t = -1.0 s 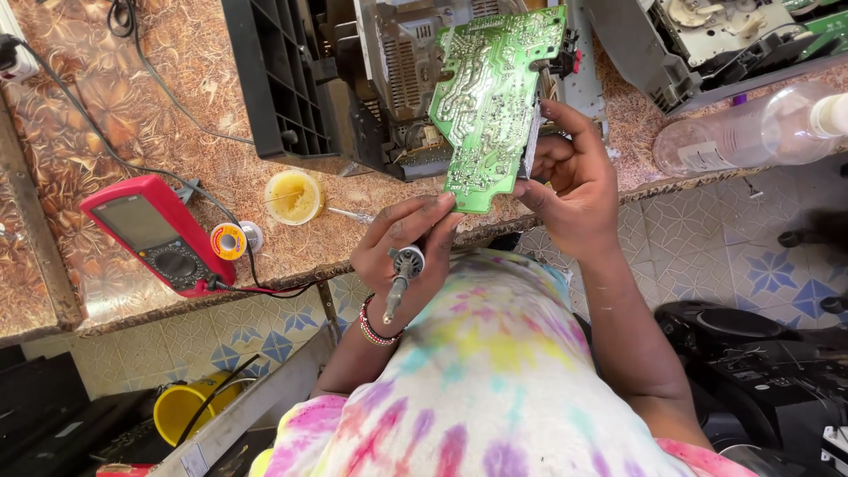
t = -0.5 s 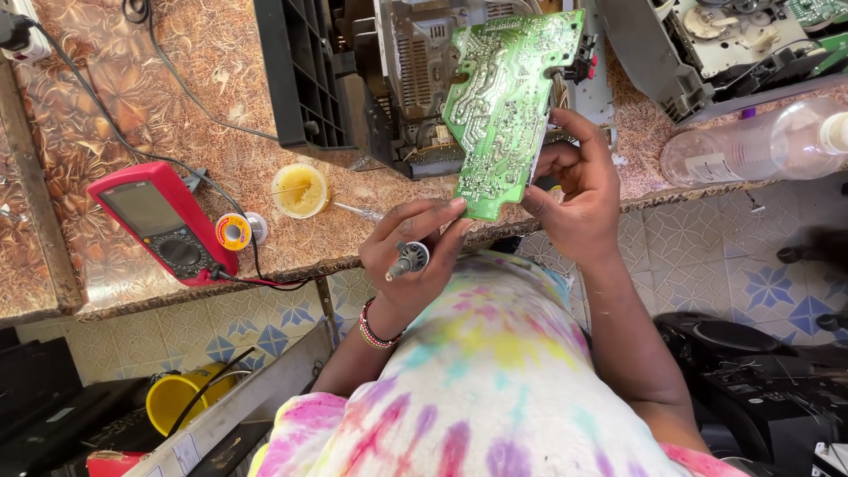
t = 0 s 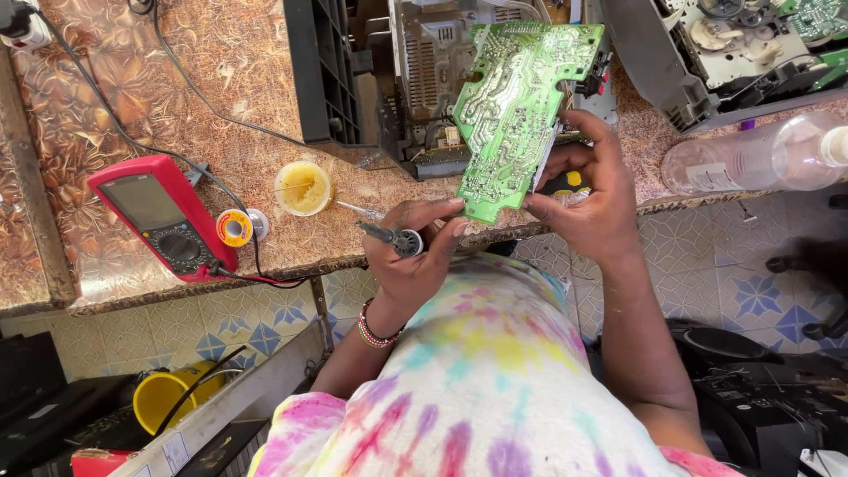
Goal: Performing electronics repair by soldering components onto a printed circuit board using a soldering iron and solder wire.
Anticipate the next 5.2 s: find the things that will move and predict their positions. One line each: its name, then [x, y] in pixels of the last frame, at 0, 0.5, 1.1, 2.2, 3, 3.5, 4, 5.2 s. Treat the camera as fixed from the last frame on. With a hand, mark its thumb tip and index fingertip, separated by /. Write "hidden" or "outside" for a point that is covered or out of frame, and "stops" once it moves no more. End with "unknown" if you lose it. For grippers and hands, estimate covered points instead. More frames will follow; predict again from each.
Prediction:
green printed circuit board: [519, 113] [513, 130] stops
soldering iron: [403, 241] [392, 294] [601, 318] hidden [710, 343] [615, 307] [663, 306] [642, 301]
solder wire spool with orange label: [240, 227] [240, 227] [240, 227] [240, 227] [158, 322] [419, 300] [399, 319] [366, 324]
left hand: [462, 217]/[454, 198] [456, 288]/[448, 286] [560, 339]/[606, 275] [223, 253]/[201, 229] [163, 314]/[117, 315] [450, 308]/[399, 273] [461, 309]/[441, 293] [426, 294]/[407, 292]
right hand: [521, 204]/[570, 113] [646, 309]/[615, 296] [525, 310]/[535, 299] [683, 334]/[671, 292] [733, 406]/[712, 357] [532, 325]/[562, 334] [719, 416]/[676, 320] [692, 305]/[649, 310]

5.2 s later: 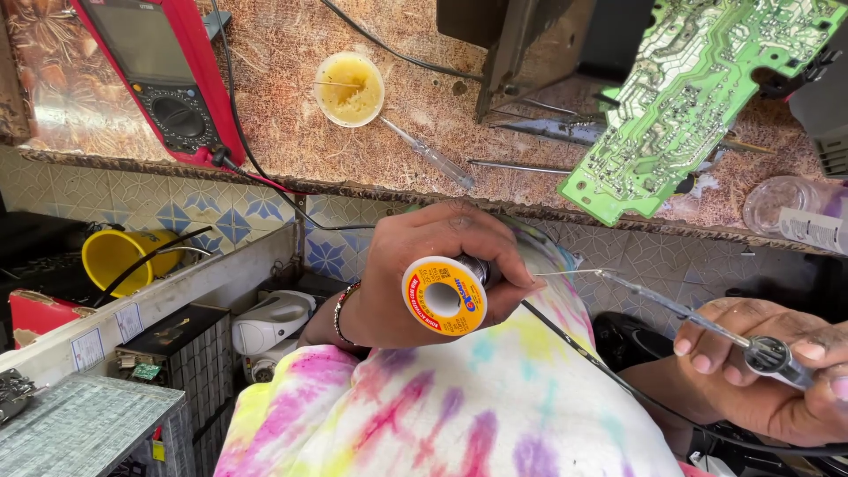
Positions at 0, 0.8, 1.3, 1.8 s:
soldering iron: [765, 355] [777, 350] [790, 342] [846, 403]
solder wire spool with orange label: [445, 293] [399, 260] [370, 167] [408, 174]
left hand: [537, 282]/[521, 276] [481, 249]/[459, 234] [416, 169]/[350, 137] [584, 237]/[600, 264]
right hand: [838, 384]/[769, 367] [839, 379]/[796, 361] [826, 376]/[759, 367] outside/[846, 420]

